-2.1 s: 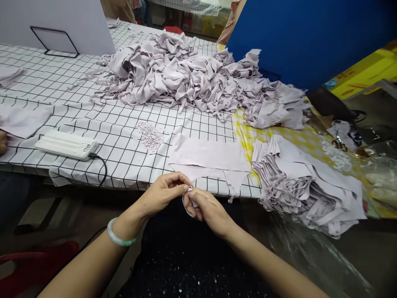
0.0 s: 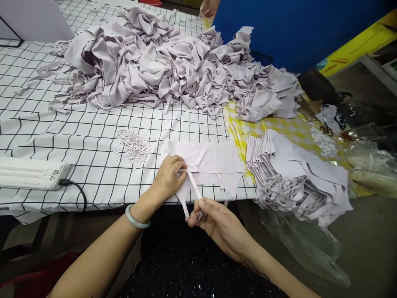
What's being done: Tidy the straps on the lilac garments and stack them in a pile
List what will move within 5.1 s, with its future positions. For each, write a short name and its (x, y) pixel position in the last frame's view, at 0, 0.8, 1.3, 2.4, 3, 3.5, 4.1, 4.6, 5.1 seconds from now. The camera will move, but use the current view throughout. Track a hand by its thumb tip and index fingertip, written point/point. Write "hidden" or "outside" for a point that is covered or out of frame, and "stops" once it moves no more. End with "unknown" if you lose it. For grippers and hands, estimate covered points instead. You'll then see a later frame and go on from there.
lilac strapped garment: (202, 164) (205, 166) (328, 218) (329, 161) (321, 165) stops
lilac strapped garment: hidden hidden hidden hidden hidden hidden (230, 186) (191, 168) (202, 164)
left hand: (184, 169)/(187, 170) (170, 151)/(170, 142) unknown
right hand: (199, 196)/(195, 208) (231, 147)/(230, 147) (357, 199)/(357, 174) (350, 167)/(351, 162) (325, 162)/(319, 154) (206, 64)/(208, 72) (281, 114)/(267, 125) (209, 170)/(204, 170) (248, 134)/(245, 133)

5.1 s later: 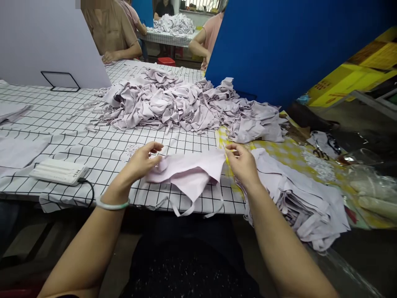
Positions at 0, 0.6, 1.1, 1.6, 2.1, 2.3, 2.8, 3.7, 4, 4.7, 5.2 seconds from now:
left hand: (162, 160)/(163, 153) (176, 181)/(171, 160) (177, 177)/(170, 157) (158, 173)/(160, 161) (162, 162)/(159, 147) (160, 161)/(161, 147) (210, 197)/(221, 197) (217, 209)/(222, 211) (215, 208)/(222, 210) (210, 204)/(210, 205) (203, 180)/(206, 183)
right hand: (227, 150)/(226, 149) (209, 172)/(208, 176) (223, 175)/(222, 170) (228, 178)/(228, 176) (218, 167)/(222, 168) (222, 166)/(225, 163) (213, 217)/(210, 218) (253, 188)/(246, 183) (243, 160)/(236, 161) (214, 206)/(214, 218) (210, 184)/(209, 188)

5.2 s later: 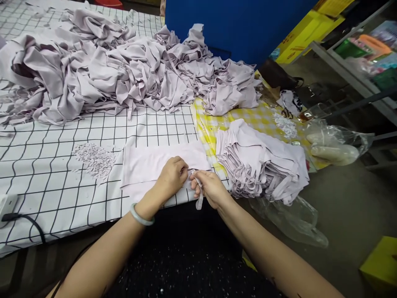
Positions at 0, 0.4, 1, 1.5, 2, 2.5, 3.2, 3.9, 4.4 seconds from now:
lilac strapped garment: (161, 166) (161, 164) (161, 164) (161, 164) (163, 166) (164, 169) (164, 183) (151, 188) (146, 186)
left hand: (184, 169)/(188, 172) (186, 168)/(187, 172) (186, 168)/(188, 172) (186, 168)/(189, 171) (193, 169)/(196, 154) (189, 171)/(192, 155) (136, 220)/(146, 210) (143, 214)/(147, 213) (141, 216)/(146, 212)
right hand: (192, 173)/(191, 178) (191, 169)/(190, 173) (193, 169)/(190, 172) (191, 171)/(191, 175) (203, 203)/(202, 210) (207, 186)/(203, 171) (146, 247)/(155, 251) (158, 232)/(148, 217) (133, 186)/(138, 185)

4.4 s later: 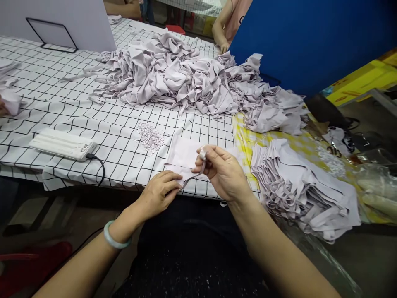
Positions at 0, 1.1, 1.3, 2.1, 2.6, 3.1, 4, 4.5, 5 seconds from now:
lilac strapped garment: (197, 160) (205, 162) (208, 159) (207, 153) (207, 152) (206, 151) (207, 160) (205, 161) (325, 193)
left hand: (178, 188)/(183, 187) (182, 184)/(178, 188) (190, 178)/(192, 180) (189, 163)/(192, 167) (190, 162)/(194, 165) (191, 161)/(192, 165) (186, 165)/(196, 158) (179, 147)/(183, 139) (209, 144)/(204, 140)
right hand: (204, 148)/(198, 154) (178, 199)/(174, 195) (192, 181)/(190, 192) (197, 169)/(195, 174) (196, 163)/(196, 172) (196, 163)/(197, 170) (199, 203)/(194, 206) (229, 151)/(235, 154) (341, 201)/(337, 196)

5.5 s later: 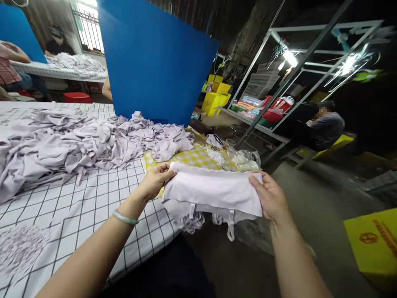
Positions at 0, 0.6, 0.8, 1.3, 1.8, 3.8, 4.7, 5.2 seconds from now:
lilac strapped garment: (212, 192) (205, 171) (195, 189) stops
lilac strapped garment: hidden hidden hidden hidden (91, 152) (141, 258) (119, 237) (120, 234)
left hand: (180, 171)/(177, 169) (178, 166)/(180, 160) (185, 175)/(186, 167) (140, 195)/(139, 180) (101, 170)/(83, 153) (104, 257)/(99, 251) (66, 271)/(78, 249) (72, 246)/(77, 248)
right hand: (248, 175)/(250, 172) (225, 170)/(229, 166) (219, 178)/(217, 171) (133, 167)/(131, 171) (94, 138)/(96, 137) (104, 243)/(137, 215) (162, 220)/(152, 209) (153, 206)/(150, 209)

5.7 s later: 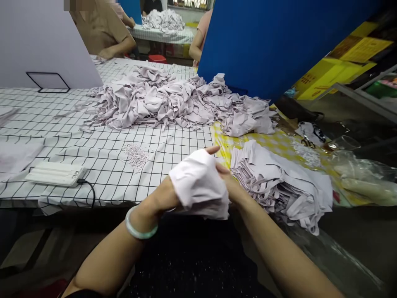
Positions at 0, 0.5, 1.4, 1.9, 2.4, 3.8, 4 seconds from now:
lilac strapped garment: (200, 184) (201, 186) (258, 251) (191, 170) (186, 174) stops
left hand: (218, 181)/(222, 160) (221, 203)/(224, 202) (189, 222)/(177, 225) (152, 170)/(154, 163) (159, 164)/(156, 153) (211, 189)/(222, 185) (209, 189)/(222, 182)
right hand: (212, 168)/(211, 165) (218, 203)/(226, 201) (350, 229)/(373, 242) (231, 169)/(226, 165) (215, 164)/(216, 158) (216, 205)/(217, 203) (228, 212)/(226, 212)

